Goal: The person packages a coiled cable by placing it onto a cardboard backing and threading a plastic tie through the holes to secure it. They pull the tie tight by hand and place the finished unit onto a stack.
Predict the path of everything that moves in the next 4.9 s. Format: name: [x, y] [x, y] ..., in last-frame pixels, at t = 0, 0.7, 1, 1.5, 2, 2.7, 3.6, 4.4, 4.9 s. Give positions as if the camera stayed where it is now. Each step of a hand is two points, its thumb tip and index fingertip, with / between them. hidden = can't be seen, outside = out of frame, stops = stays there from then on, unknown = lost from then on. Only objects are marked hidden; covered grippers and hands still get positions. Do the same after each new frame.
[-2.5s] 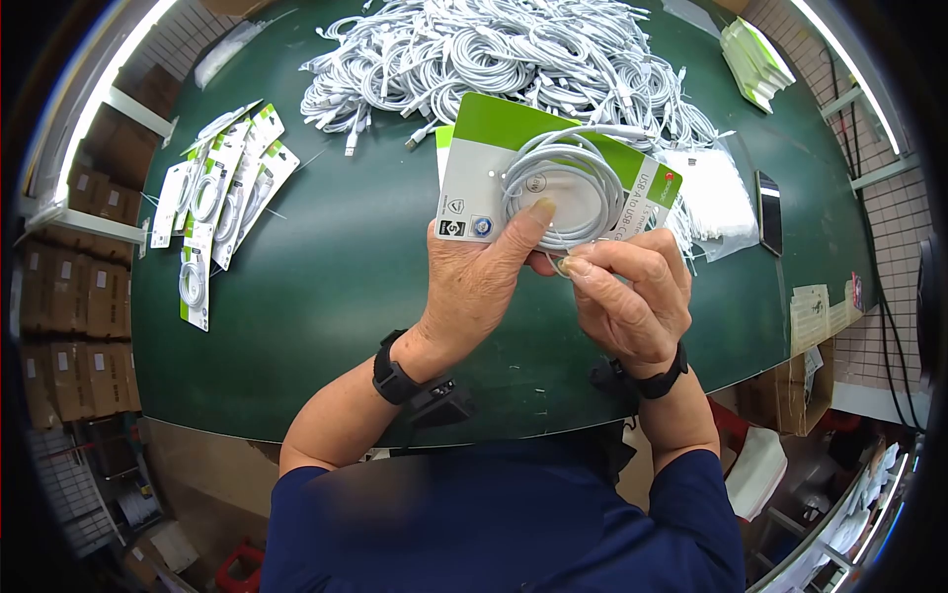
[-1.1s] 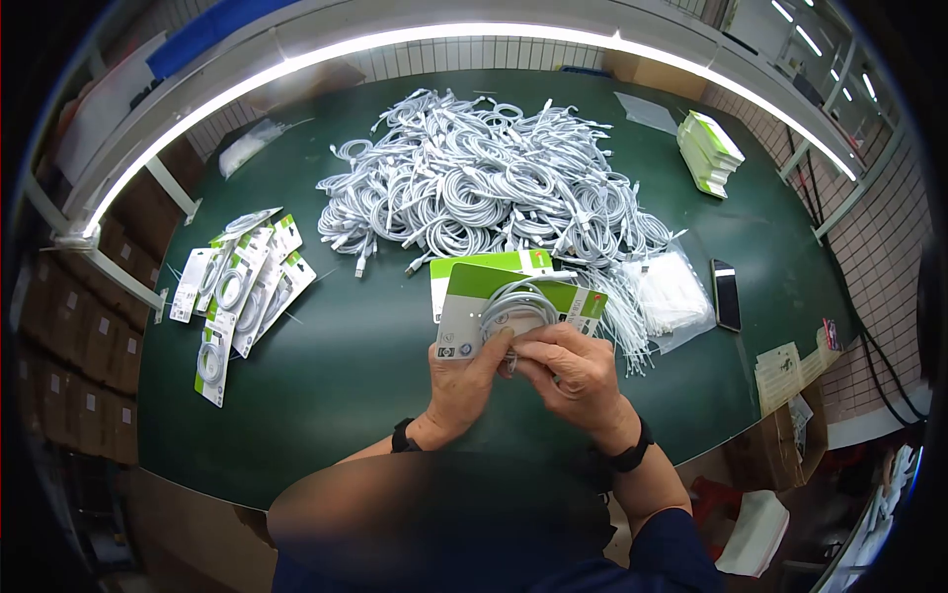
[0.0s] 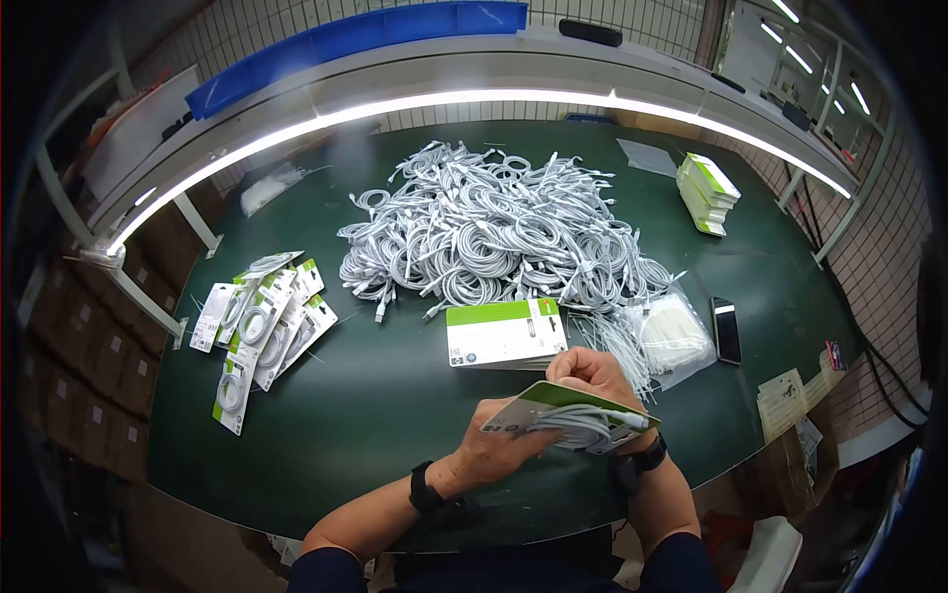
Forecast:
green and white cardboard backing card: [570, 415] [519, 445] [505, 429] [515, 376] [516, 418] [510, 405] stops
coiled white USB cable: [575, 428] [554, 471] [535, 449] [515, 375] [501, 418] [510, 409] stops
left hand: [556, 431]/[558, 415] [522, 440]/[509, 431] [512, 423]/[503, 420] [498, 400]/[496, 379] [491, 417]/[495, 380] [490, 409]/[494, 391] [495, 409]/[495, 400] stops
right hand: [554, 384]/[555, 385] [537, 402]/[539, 401] [539, 409]/[537, 408] [552, 370]/[559, 339] [533, 404]/[531, 364] [524, 411]/[521, 391] [521, 400]/[531, 393] stops

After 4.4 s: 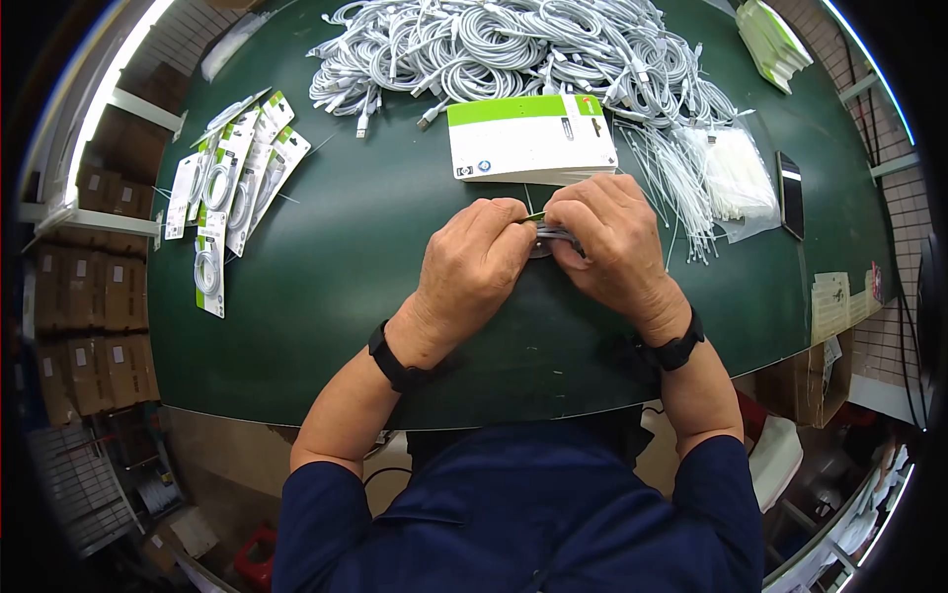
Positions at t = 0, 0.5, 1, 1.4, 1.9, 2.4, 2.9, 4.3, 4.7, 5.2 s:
green and white cardboard backing card: [539, 234] [538, 234] [537, 232] [557, 227] [545, 229] [578, 261] [598, 291] [592, 277] stops
coiled white USB cable: [545, 239] [544, 239] [542, 242] [540, 243] [529, 243] [560, 274] [582, 296] [574, 282] stops
white plastic zip tie: [527, 199] [523, 200] [523, 202] [534, 202] [544, 213] [555, 225] [573, 252] [563, 238] [565, 236] [564, 248]
white plastic zip tie: hidden hidden hidden hidden hidden [650, 181] [618, 217] [590, 198] [579, 208] [571, 215]
left hand: [522, 235]/[526, 228] [520, 237]/[524, 230] [516, 239]/[523, 230] [515, 233]/[514, 227] [508, 228]/[501, 215] [535, 269]/[538, 267] [552, 291]/[556, 291] [543, 281]/[547, 277] stops
right hand: [559, 236]/[558, 219] [566, 233]/[562, 220] [556, 236]/[558, 224] [651, 172]/[658, 165] [635, 186]/[644, 187] [648, 158]/[646, 153] [610, 174]/[606, 171] [587, 189]/[582, 196] [574, 203]/[576, 204] [564, 217]/[569, 217]

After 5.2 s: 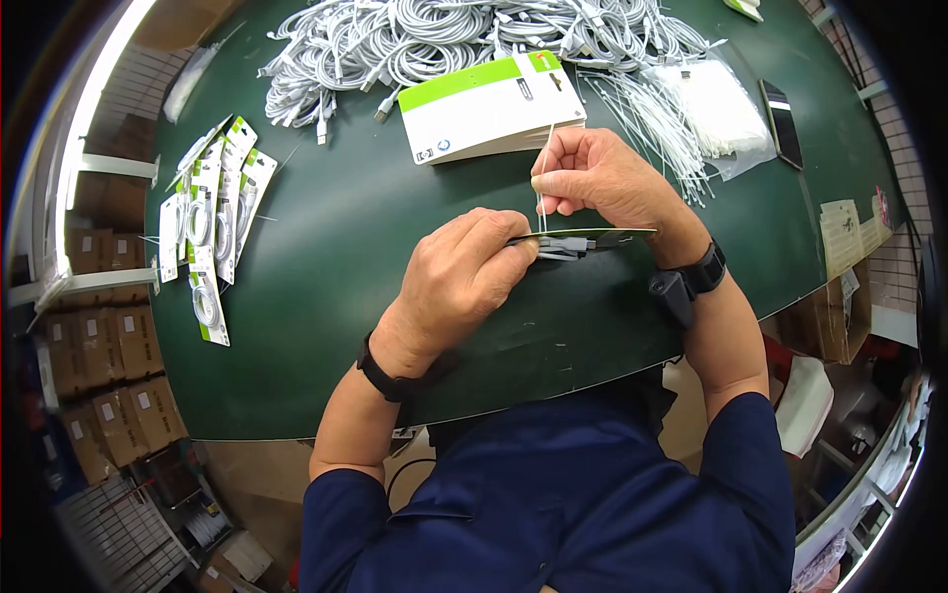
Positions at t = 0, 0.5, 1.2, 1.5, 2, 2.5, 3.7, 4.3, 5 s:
green and white cardboard backing card: [575, 237] [573, 238] [580, 237] [579, 238] [582, 241] [529, 246] [523, 261] [529, 264] [537, 271]
coiled white USB cable: [557, 249] [555, 250] [563, 252] [561, 252] [564, 259] [519, 254] [524, 254] [532, 256] [540, 265]
white plastic zip tie: [542, 178] [542, 198] [549, 228] [553, 246] [545, 202] [512, 193] [500, 209] [510, 190] [515, 199]
left hand: [522, 253]/[520, 251] [522, 256]/[522, 249] [526, 253]/[530, 249] [528, 254]/[531, 251] [534, 256]/[535, 254] [504, 240]/[500, 219] [501, 233]/[504, 222] [507, 236]/[508, 225] [519, 246]/[520, 232]
right hand: [535, 181]/[541, 180] [534, 204]/[541, 204] [544, 215]/[546, 208] [543, 205]/[542, 208] [544, 214]/[528, 199] [544, 216]/[534, 177] [511, 202]/[514, 199] [506, 175]/[510, 168] [507, 186]/[509, 172]

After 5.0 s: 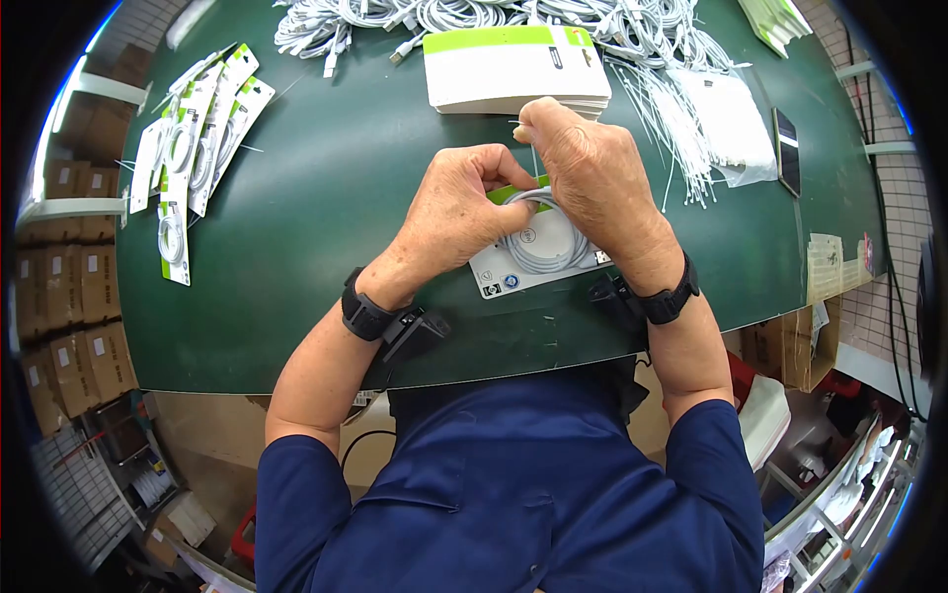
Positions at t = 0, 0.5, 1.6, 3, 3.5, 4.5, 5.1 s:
green and white cardboard backing card: [539, 237] [537, 236] [534, 189] [529, 183] [527, 191] [549, 178] [577, 213]
coiled white USB cable: [544, 231] [542, 228] [531, 191] [524, 181] [523, 189] [538, 184] [544, 214]
white plastic zip tie: [533, 157] [530, 166] [540, 152] [541, 140] [533, 149] [540, 147] [553, 192]
left hand: [524, 208]/[528, 194] [519, 204]/[531, 183] [516, 162]/[532, 137] [509, 147]/[533, 129] [510, 156]/[536, 138] [511, 153]/[540, 128] [511, 192]/[577, 157]
right hand: [526, 143]/[533, 128] [522, 149]/[512, 132] [561, 198]/[533, 176] [551, 165]/[570, 165] [545, 177]/[544, 176] [550, 165]/[543, 141] [569, 149]/[564, 144]

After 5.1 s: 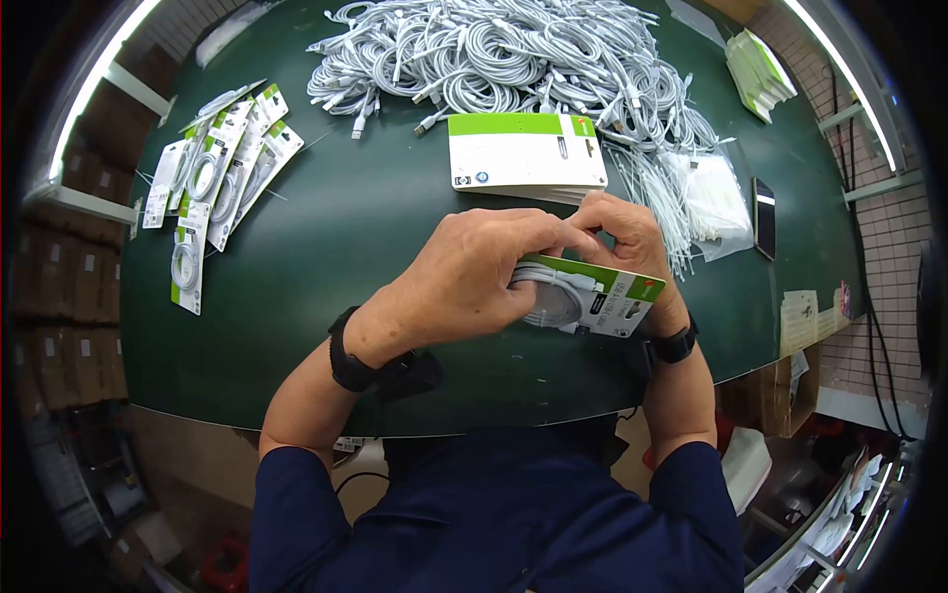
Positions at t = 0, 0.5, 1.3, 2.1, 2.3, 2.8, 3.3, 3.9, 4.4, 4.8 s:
green and white cardboard backing card: [575, 296] [542, 251] [574, 304] [578, 296] [552, 278] [586, 288] [539, 220] [534, 233] [541, 236] [551, 211]
coiled white USB cable: [548, 296] [549, 301] [551, 307] [566, 303] [569, 301] [576, 297] [532, 244] [528, 252] [535, 254] [542, 231]
white plastic zip tie: [554, 274] [550, 223] [549, 263] [551, 254] [553, 230] [550, 232] hidden hidden hidden hidden
left hand: [521, 276]/[578, 250] [535, 318]/[555, 302] [534, 315]/[565, 283] [537, 297]/[557, 286] [538, 304]/[556, 291] [547, 296]/[553, 284] [521, 225]/[513, 186] [517, 239]/[519, 198] [532, 231]/[525, 210] [524, 211]/[507, 206]
right hand: [570, 237]/[566, 233] [559, 241]/[561, 236] [555, 260]/[551, 266] [559, 242]/[562, 249] [566, 256]/[567, 257] [570, 220]/[572, 230] [565, 224]/[604, 178] [553, 228]/[556, 217] [554, 234]/[556, 216] [578, 215]/[604, 172]

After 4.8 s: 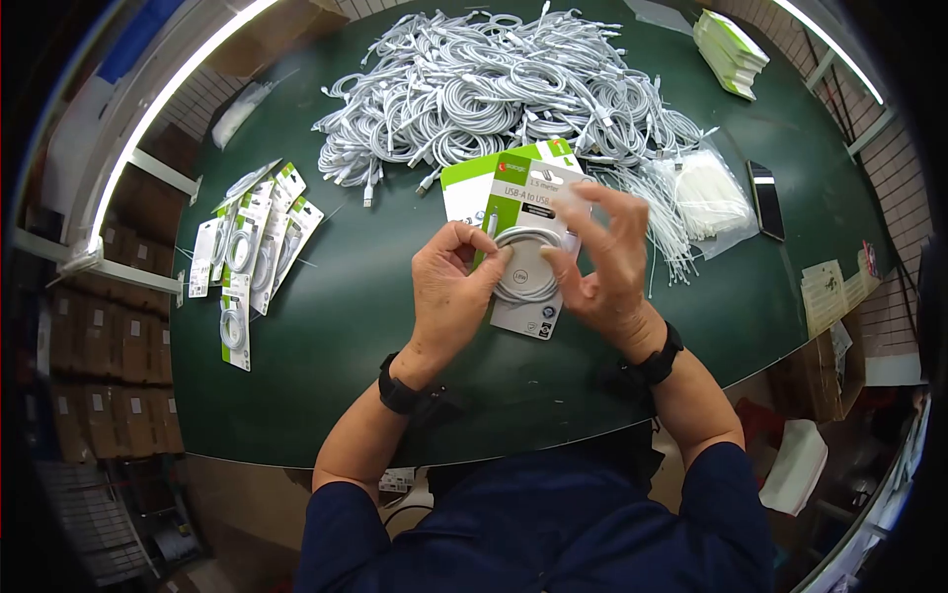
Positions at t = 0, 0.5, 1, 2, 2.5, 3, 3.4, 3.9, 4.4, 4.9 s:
green and white cardboard backing card: [527, 246] [545, 229] [553, 234] [559, 235] [556, 238] [555, 243] [558, 236] [560, 234] [531, 269] [525, 248]
coiled white USB cable: [523, 265] [539, 250] [557, 250] [558, 251] [555, 254] [550, 257] [551, 251] [556, 258] [545, 280] [536, 254]
left hand: [508, 250]/[492, 249] [523, 241]/[509, 236] [531, 295]/[548, 270] [555, 302]/[564, 272] [570, 297]/[559, 273] [572, 291]/[566, 278] [569, 287]/[565, 278] [552, 285]/[540, 250] [528, 277]/[509, 225] [511, 243]/[473, 201]
right hand: [553, 245]/[560, 202] [556, 226]/[546, 214] [571, 214]/[556, 204] [571, 212]/[564, 207] [567, 217]/[561, 215] [561, 225]/[558, 217] [559, 225]/[562, 210] [578, 223]/[570, 203] [549, 270]/[537, 224] [556, 244]/[552, 201]

